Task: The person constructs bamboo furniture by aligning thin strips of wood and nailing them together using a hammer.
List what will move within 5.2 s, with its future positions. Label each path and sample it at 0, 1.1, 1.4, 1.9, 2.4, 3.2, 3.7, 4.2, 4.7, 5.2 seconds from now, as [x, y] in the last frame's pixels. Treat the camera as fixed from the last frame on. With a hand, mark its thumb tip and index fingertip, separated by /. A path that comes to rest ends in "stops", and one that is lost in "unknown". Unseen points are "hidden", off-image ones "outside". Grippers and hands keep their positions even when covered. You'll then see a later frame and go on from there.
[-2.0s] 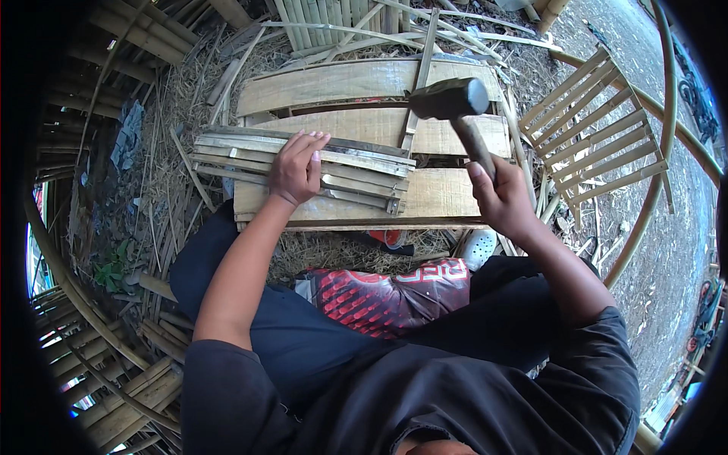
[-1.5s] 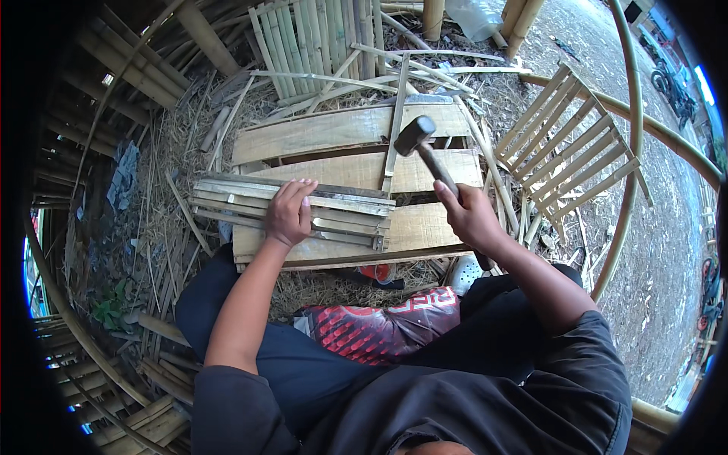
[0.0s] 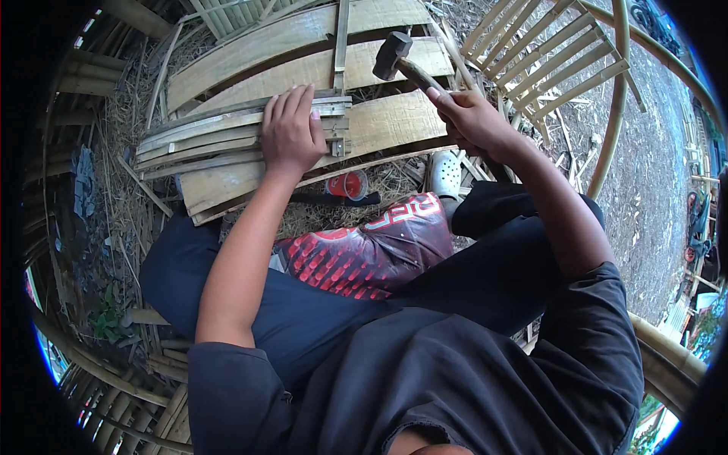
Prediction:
wooden-handled hammer: [416, 75] [386, 73] [378, 106] [379, 98] [378, 99] [379, 93] [377, 73] [378, 96] [399, 98] [382, 93]
right hand: [428, 91]/[446, 124] [394, 103]/[419, 115] [394, 125]/[422, 129] [393, 121]/[421, 127] [391, 123]/[417, 125] [390, 115]/[420, 131] [390, 106]/[414, 124] [390, 120]/[420, 130] [401, 124]/[424, 120] [399, 115]/[427, 120]

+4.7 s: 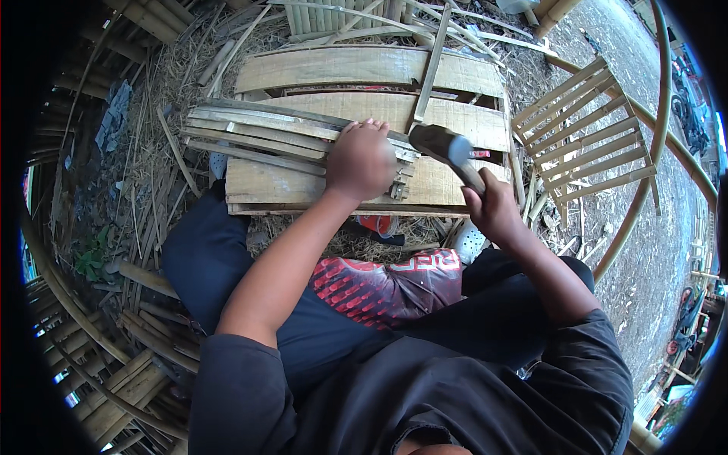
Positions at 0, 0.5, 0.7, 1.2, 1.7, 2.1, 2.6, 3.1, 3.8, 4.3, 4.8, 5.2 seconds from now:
wooden-handled hammer: [460, 162] [445, 151] [442, 154] [489, 155] [483, 142] [468, 131] [471, 118] [463, 124] [455, 105] stops
right hand: [455, 187]/[475, 187] [455, 177]/[476, 187] [450, 180]/[471, 191] [468, 183]/[481, 184] [468, 174]/[480, 175] [466, 170]/[475, 177] [469, 144]/[483, 158] [465, 142]/[483, 140] [414, 140]/[431, 146] [418, 142]/[431, 144] [420, 141]/[431, 144] [421, 136]/[430, 143]

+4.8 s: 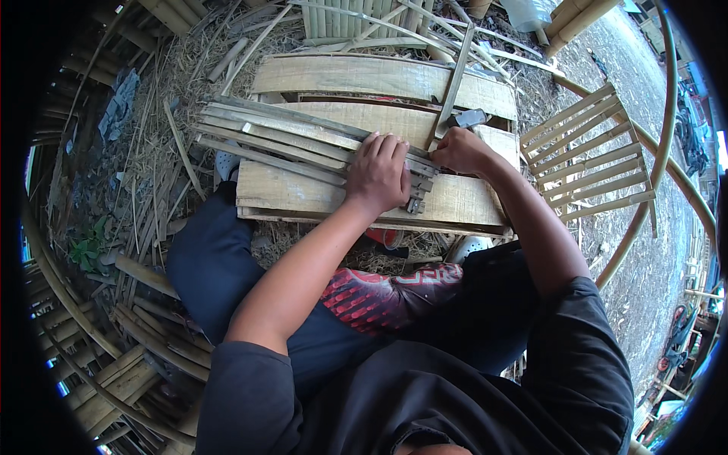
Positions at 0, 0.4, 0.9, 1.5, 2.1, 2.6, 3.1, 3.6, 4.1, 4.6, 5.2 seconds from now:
wooden-handled hammer: [472, 126] [472, 126] [482, 146] [503, 179] [478, 194] [485, 183] [486, 188] [458, 199] [488, 133] [487, 133] [478, 139]
left hand: [404, 164]/[404, 145] [404, 165]/[403, 144] [403, 163]/[403, 143] [402, 163]/[403, 144] [396, 161]/[401, 144] [399, 162]/[400, 143] [400, 163]/[401, 144] [399, 161]/[402, 143] [398, 161]/[401, 139] [356, 124]/[355, 110] [334, 124]/[335, 119]
right hand: [435, 159]/[444, 162] [437, 155]/[444, 161] [481, 172]/[497, 170] [504, 170]/[491, 199] [477, 181]/[469, 202] [487, 170]/[476, 189] [486, 172]/[474, 191] [460, 183]/[450, 204] [480, 146]/[483, 166] [484, 152]/[495, 161] [480, 158]/[490, 162]

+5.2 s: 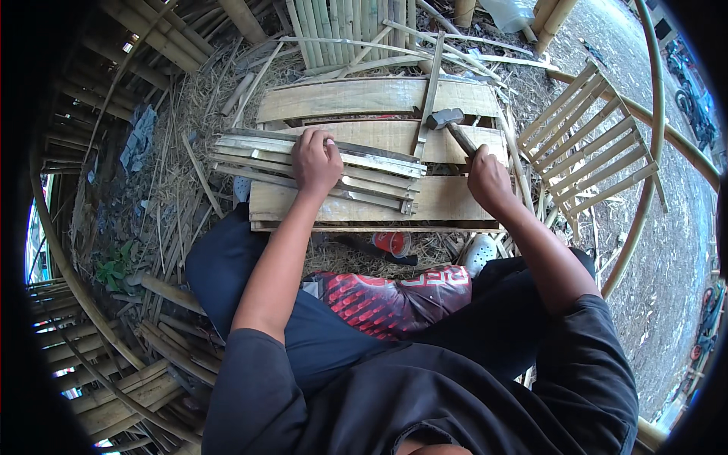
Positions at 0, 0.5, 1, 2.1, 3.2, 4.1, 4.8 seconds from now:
wooden-handled hammer: [463, 140] [474, 128] [473, 132] [469, 134] [468, 133] [487, 178] [493, 180]
partly built bamboo slat panel: [326, 166] [355, 176] [357, 177] [350, 182] [348, 185] stops
left hand: [331, 143]/[331, 139] [379, 163]/[381, 148] [380, 173]/[381, 158] [396, 162]/[400, 152] [380, 158]/[385, 158] [391, 178]/[390, 159] [391, 177]/[390, 160]
right hand: [470, 159]/[481, 161] [481, 148]/[494, 153] [478, 150]/[492, 155] [477, 155]/[488, 157] [476, 153]/[488, 156] [486, 198]/[501, 221] [491, 196]/[512, 212]

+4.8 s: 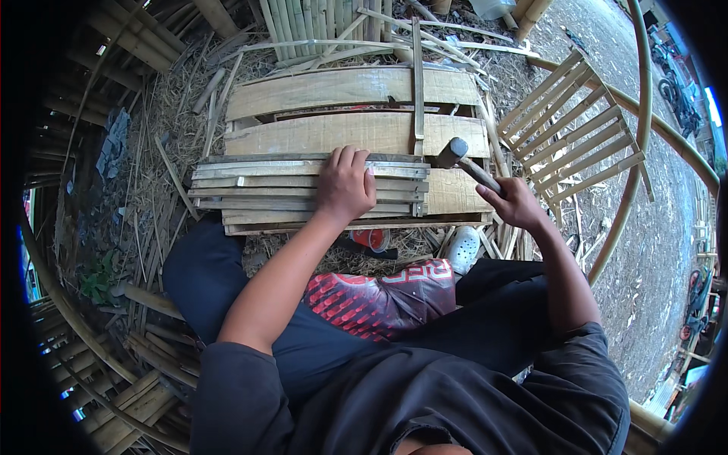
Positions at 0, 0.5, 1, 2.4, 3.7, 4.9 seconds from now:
wooden-handled hammer: [475, 172] [459, 165] [477, 150] [446, 156] [455, 154] [481, 148]
right hand: [474, 188]/[495, 203] [464, 183]/[483, 190] [482, 170]/[502, 174] [466, 169]/[485, 164] [478, 163]/[496, 161] [493, 164]/[509, 162]

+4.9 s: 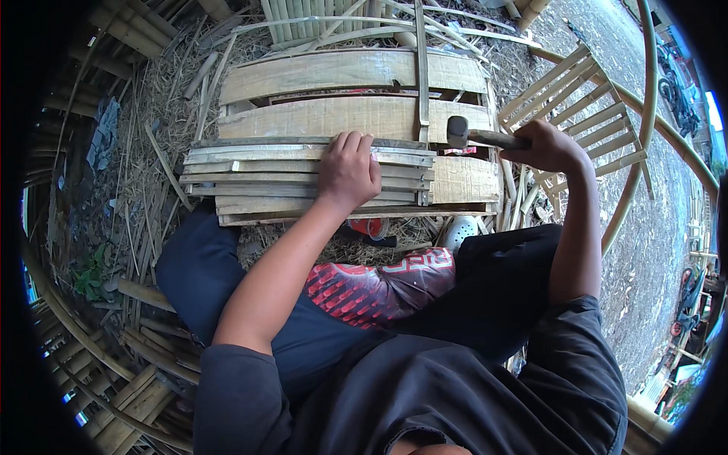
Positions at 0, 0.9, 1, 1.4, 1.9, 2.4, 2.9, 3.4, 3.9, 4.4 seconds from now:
wooden-handled hammer: [487, 136] [449, 163] [451, 161] [489, 159] [463, 152] [455, 151] [473, 144] [456, 156] [496, 127] [488, 111]
left hand: [370, 157]/[370, 138] [369, 157]/[368, 137] [369, 156]/[369, 138] [368, 158]/[369, 138] [366, 157]/[369, 137] [368, 156]/[369, 138] [367, 154]/[369, 139] [367, 155]/[369, 141] [367, 151]/[369, 117] [377, 152]/[380, 143]
right hand: [499, 154]/[515, 151] [455, 182]/[477, 187] [456, 180]/[476, 184] [470, 179]/[485, 176] [469, 170]/[486, 179] [461, 171]/[480, 179] [473, 169]/[488, 176] [464, 181]/[482, 186] [487, 162]/[494, 177] [484, 128]/[495, 149]

